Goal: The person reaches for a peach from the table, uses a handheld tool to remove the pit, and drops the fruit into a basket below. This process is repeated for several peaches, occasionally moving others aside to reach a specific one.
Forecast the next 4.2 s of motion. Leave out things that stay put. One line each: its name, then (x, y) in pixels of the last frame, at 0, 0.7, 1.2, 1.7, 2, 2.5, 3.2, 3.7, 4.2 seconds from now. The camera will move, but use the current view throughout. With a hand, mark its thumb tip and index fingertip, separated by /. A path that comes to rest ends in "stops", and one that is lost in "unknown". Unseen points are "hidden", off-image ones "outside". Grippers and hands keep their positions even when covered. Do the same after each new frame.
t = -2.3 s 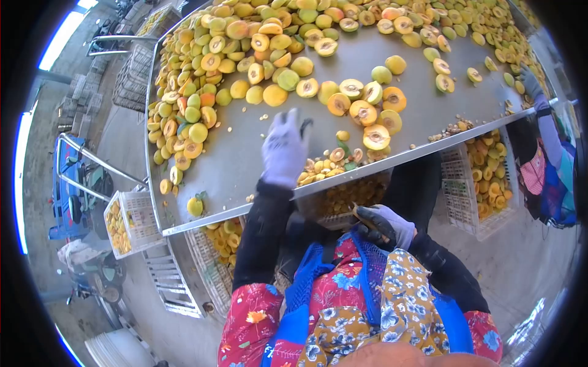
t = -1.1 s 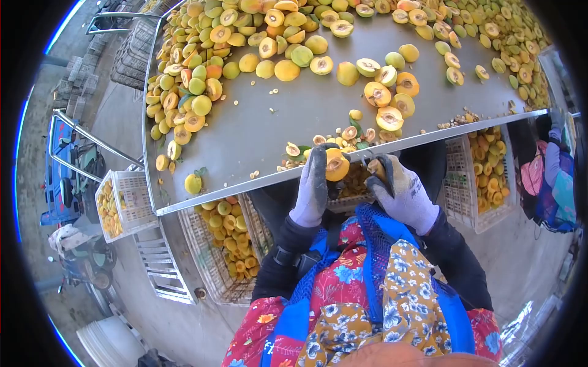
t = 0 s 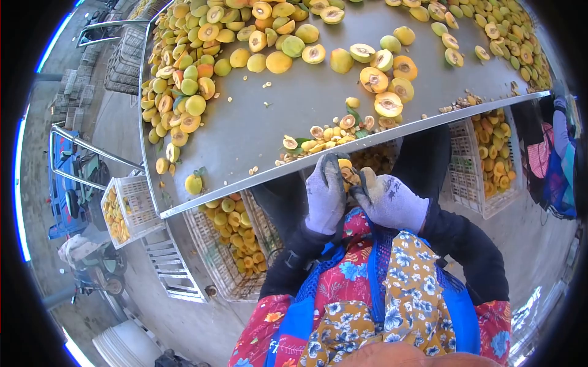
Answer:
wooden-handled pitting tool: (364, 179) (363, 190) (367, 182) (380, 171) (391, 145) (363, 165) (362, 175) (358, 182) (365, 195)
orange-yellow peach half: (346, 172) (349, 174) (309, 177) hidden hidden hidden hidden hidden hidden
yellow peach half: (342, 61) (342, 61) (342, 61) (342, 61) (341, 84) (341, 162) (346, 167) (345, 163) (354, 179)
left hand: (334, 161)/(341, 157) (337, 162)/(353, 159) (288, 165)/(308, 163) (340, 68)/(331, 51) (336, 80)/(344, 78) (328, 144)/(346, 142) (332, 155)/(341, 149) (337, 162)/(335, 146) (346, 166)/(356, 165)
right hand: (358, 195)/(364, 185) (362, 177)/(361, 202) (368, 180)/(372, 194) (382, 179)/(382, 180) (393, 160)/(394, 148) (356, 184)/(367, 165) (356, 194)/(368, 175) (355, 178)/(355, 201) (363, 179)/(363, 205)

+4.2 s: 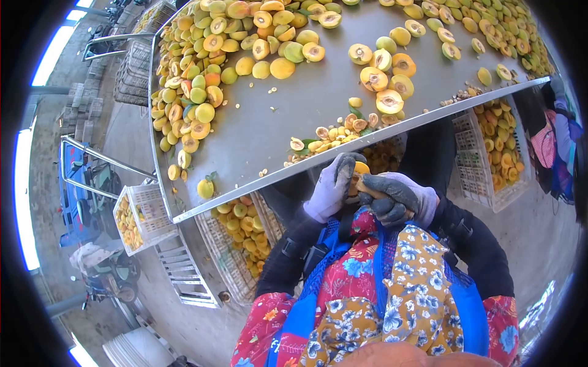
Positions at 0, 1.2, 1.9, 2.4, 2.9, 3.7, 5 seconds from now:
wooden-handled pitting tool: (369, 188) (412, 158) (379, 165) (371, 167) (379, 169) (373, 173) (365, 141)
yellow peach half: (390, 101) (395, 107) (364, 158) (363, 152) (370, 164) (360, 152) hidden
yellow peach half: (282, 68) (282, 68) (282, 68) (282, 68) (282, 68) (282, 68) (319, 109)
left hand: (350, 162)/(360, 161) (401, 109)/(382, 93) (353, 143)/(360, 139) (355, 144)/(352, 134) (367, 148)/(370, 147) (341, 150)/(351, 135) (309, 103)/(319, 95)
right hand: (367, 173)/(368, 198) (413, 171)/(417, 162) (375, 182)/(383, 171) (368, 168)/(370, 183) (375, 170)/(381, 191) (375, 158)/(372, 179) (366, 154)/(370, 142)

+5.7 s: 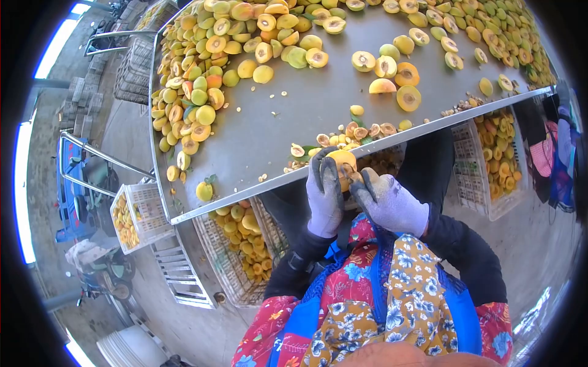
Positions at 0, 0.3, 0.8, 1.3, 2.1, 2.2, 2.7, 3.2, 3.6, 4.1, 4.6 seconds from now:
wooden-handled pitting tool: (358, 178) (354, 180) (357, 182) (367, 188) (372, 186) (374, 186) (396, 171) (380, 153) (369, 171) (375, 181) (386, 183)
yellow peach half: (342, 167) (336, 167) (342, 166) (355, 174) (337, 173) (313, 183) hidden hidden hidden hidden hidden
orange blushed peach half: (382, 86) (382, 86) (382, 86) (382, 86) (382, 86) (382, 86) (388, 86) (364, 145) (356, 154) (364, 159) (256, 202)
left hand: (330, 163)/(331, 149) (334, 170)/(325, 150) (334, 165)/(330, 149) (343, 161)/(350, 159) (326, 154)/(341, 162) (310, 184)/(314, 173) (382, 95)/(380, 75) (342, 127)/(365, 131) (348, 152)/(347, 139) (349, 158)/(363, 145) (264, 197)/(242, 188)
right hand: (361, 199)/(359, 188) (354, 182)/(356, 202) (362, 173)/(362, 198) (365, 178)/(368, 202) (374, 196)/(371, 186) (375, 196)/(368, 182) (400, 182)/(401, 182) (381, 167)/(389, 156) (364, 194)/(369, 181) (379, 168)/(377, 190) (388, 187)/(390, 197)

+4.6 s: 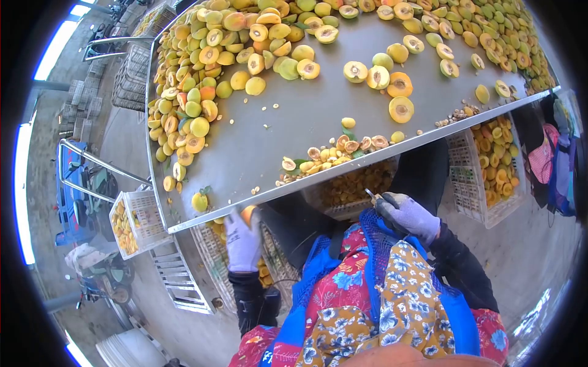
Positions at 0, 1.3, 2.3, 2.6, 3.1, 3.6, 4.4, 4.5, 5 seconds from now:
wooden-handled pitting tool: (376, 198) (364, 194) (366, 207) (369, 207) (366, 213) (360, 209) (348, 184) (360, 184) (423, 164)
yellow-green peach half: (355, 72) (346, 188) (359, 197) (358, 191) (355, 198) (341, 206) (304, 225) (261, 228) hidden
left hand: (256, 211)/(235, 202) (332, 169)/(347, 167) (352, 183)/(356, 178) (347, 177)/(355, 172) (344, 177)/(360, 187) (340, 206)/(347, 174) (303, 219)/(304, 207) (266, 226)/(248, 210) (408, 114)/(395, 102)
right hand: (377, 203)/(380, 211) (357, 209)/(370, 195) (364, 202)/(365, 223) (371, 194)/(367, 221) (366, 198)/(363, 223) (361, 223)/(373, 214) (342, 202)/(346, 179) (360, 204)/(365, 184) (420, 174)/(423, 166)

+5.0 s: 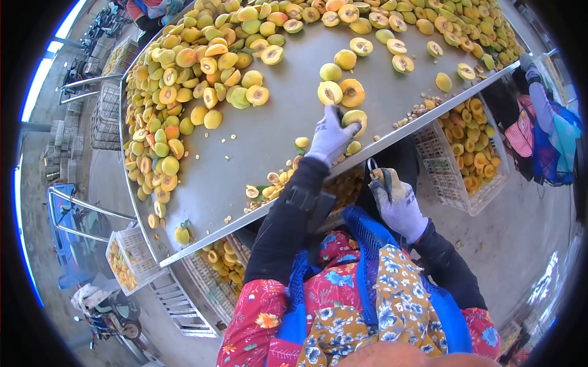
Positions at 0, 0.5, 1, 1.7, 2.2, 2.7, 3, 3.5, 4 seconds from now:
wooden-handled pitting tool: (377, 174) (335, 202) (323, 216) (332, 220) (333, 219) (335, 209) (352, 183) (322, 201) (303, 215)
yellow peach half: (354, 123) (320, 198) (313, 201) (326, 215) (287, 224) hidden hidden hidden hidden
pale yellow-green peach half: (330, 93) (330, 93) (330, 93) (330, 93) (330, 93) (329, 91) (317, 119) (308, 195) (295, 196)
left hand: (357, 124)/(344, 114) (310, 191)/(313, 177) (302, 197)/(302, 188) (323, 214)/(324, 198) (281, 225)/(286, 205) (321, 93)/(308, 78) (321, 116)/(314, 112) (292, 193)/(300, 181) (282, 199)/(280, 186)
right hand: (374, 185)/(377, 176) (332, 214)/(343, 204) (318, 224)/(326, 224) (324, 226)/(337, 233) (333, 228)/(337, 217) (336, 217)/(336, 203) (354, 195)/(355, 178) (318, 217)/(330, 202) (301, 216)/(299, 232)

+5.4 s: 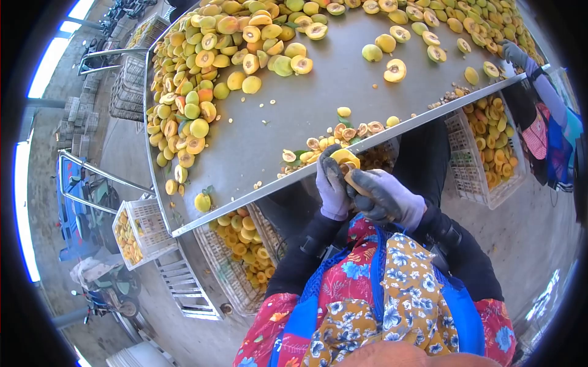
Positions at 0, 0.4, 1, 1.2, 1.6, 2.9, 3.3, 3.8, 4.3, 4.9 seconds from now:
wooden-handled pitting tool: (356, 182) (367, 183) (380, 154) (367, 136) (344, 161) (329, 195) (329, 190) (354, 187) (433, 43) (298, 5)
pale yellow-green peach half: (345, 162) (277, 197) hidden hidden hidden hidden hidden hidden hidden hidden
yellow peach half: (301, 64) (301, 64) (314, 69) (319, 102) (328, 157) (315, 179) (324, 175) (279, 191) hidden hidden
green peach half: (284, 66) (284, 66) (308, 57) (322, 54) (322, 54) (322, 54) (322, 54) (322, 54) (322, 54) hidden
bunch of peach halves: hidden hidden (279, 22) (279, 22) (279, 22) (279, 22) (279, 22) (279, 22) (279, 22) (278, 37)
left hand: (329, 161)/(336, 149) (269, 191)/(266, 184) (319, 73)/(304, 59) (321, 99)/(319, 93) (305, 145)/(327, 141) (312, 179)/(306, 165) (311, 172)/(322, 164) (260, 189)/(281, 181) (199, 134)/(188, 128) (253, 25)/(245, 30)
right hand: (359, 168)/(353, 188) (364, 185)/(365, 194) (383, 165)/(386, 157) (368, 148)/(373, 139) (346, 176)/(354, 158) (328, 181)/(331, 204) (332, 177)/(333, 199) (358, 197)/(349, 178) (426, 49)/(429, 47) (293, 12)/(292, 4)

